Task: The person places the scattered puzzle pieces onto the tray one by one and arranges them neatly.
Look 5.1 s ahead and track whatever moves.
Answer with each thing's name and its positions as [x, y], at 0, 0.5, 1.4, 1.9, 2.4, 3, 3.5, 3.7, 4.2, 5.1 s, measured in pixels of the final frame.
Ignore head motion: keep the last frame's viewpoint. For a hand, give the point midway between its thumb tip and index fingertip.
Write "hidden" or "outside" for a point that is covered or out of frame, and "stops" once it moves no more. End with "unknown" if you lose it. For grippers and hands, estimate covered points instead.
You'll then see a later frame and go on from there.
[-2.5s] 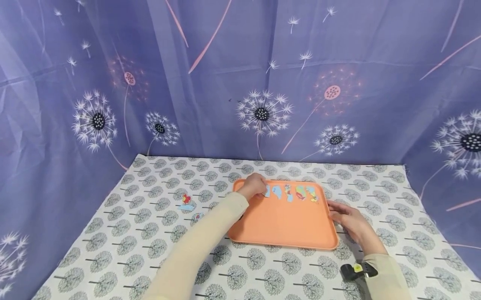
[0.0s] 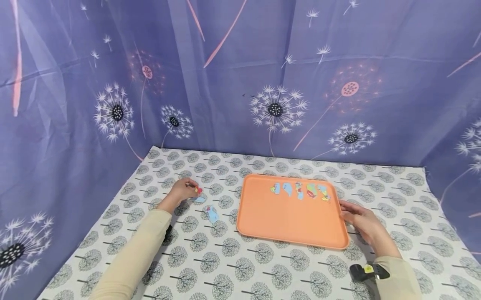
red puzzle piece: [198, 190] [204, 188] [253, 182] [264, 182] stops
left hand: [200, 190] [206, 183] [254, 180] [266, 180] [267, 182] [267, 184] [263, 182] [259, 180] [234, 178] [198, 189]

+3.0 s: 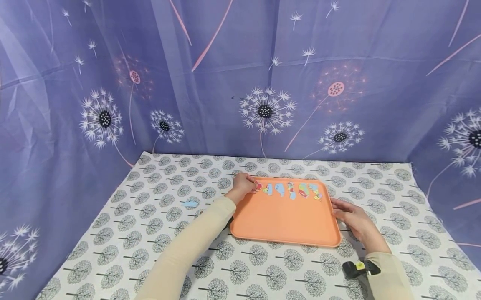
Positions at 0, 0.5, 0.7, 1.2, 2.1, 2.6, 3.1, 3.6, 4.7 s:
small plain blue puzzle piece: [191, 203] [191, 203] [191, 203] [191, 203] [191, 203] [193, 203] [195, 202] [195, 201] [239, 182]
left hand: [259, 185] [256, 184] [251, 181] [227, 181] [191, 193] [192, 200] [195, 204] [197, 200] [241, 181]

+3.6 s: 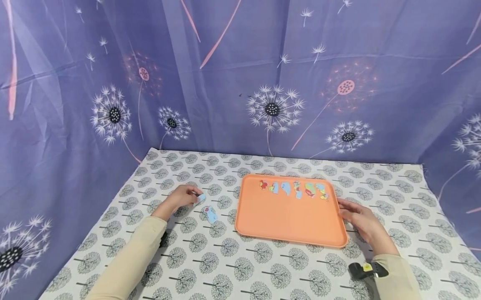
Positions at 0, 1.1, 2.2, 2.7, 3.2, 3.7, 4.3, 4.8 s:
small plain blue puzzle piece: [201, 197] [245, 180] [256, 184] stops
left hand: [203, 197] [247, 179] [258, 182] [256, 182] [247, 183] [225, 194] [210, 210] [210, 214]

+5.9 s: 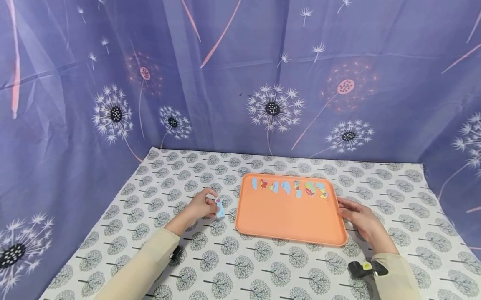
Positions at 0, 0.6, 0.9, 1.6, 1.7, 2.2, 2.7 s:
blue puzzle piece with pink circle: [219, 208] [246, 199] [265, 199] [299, 197] [302, 197] [315, 200] [322, 205]
left hand: [221, 203] [248, 194] [267, 196] [299, 194] [303, 193] [316, 197] [323, 204]

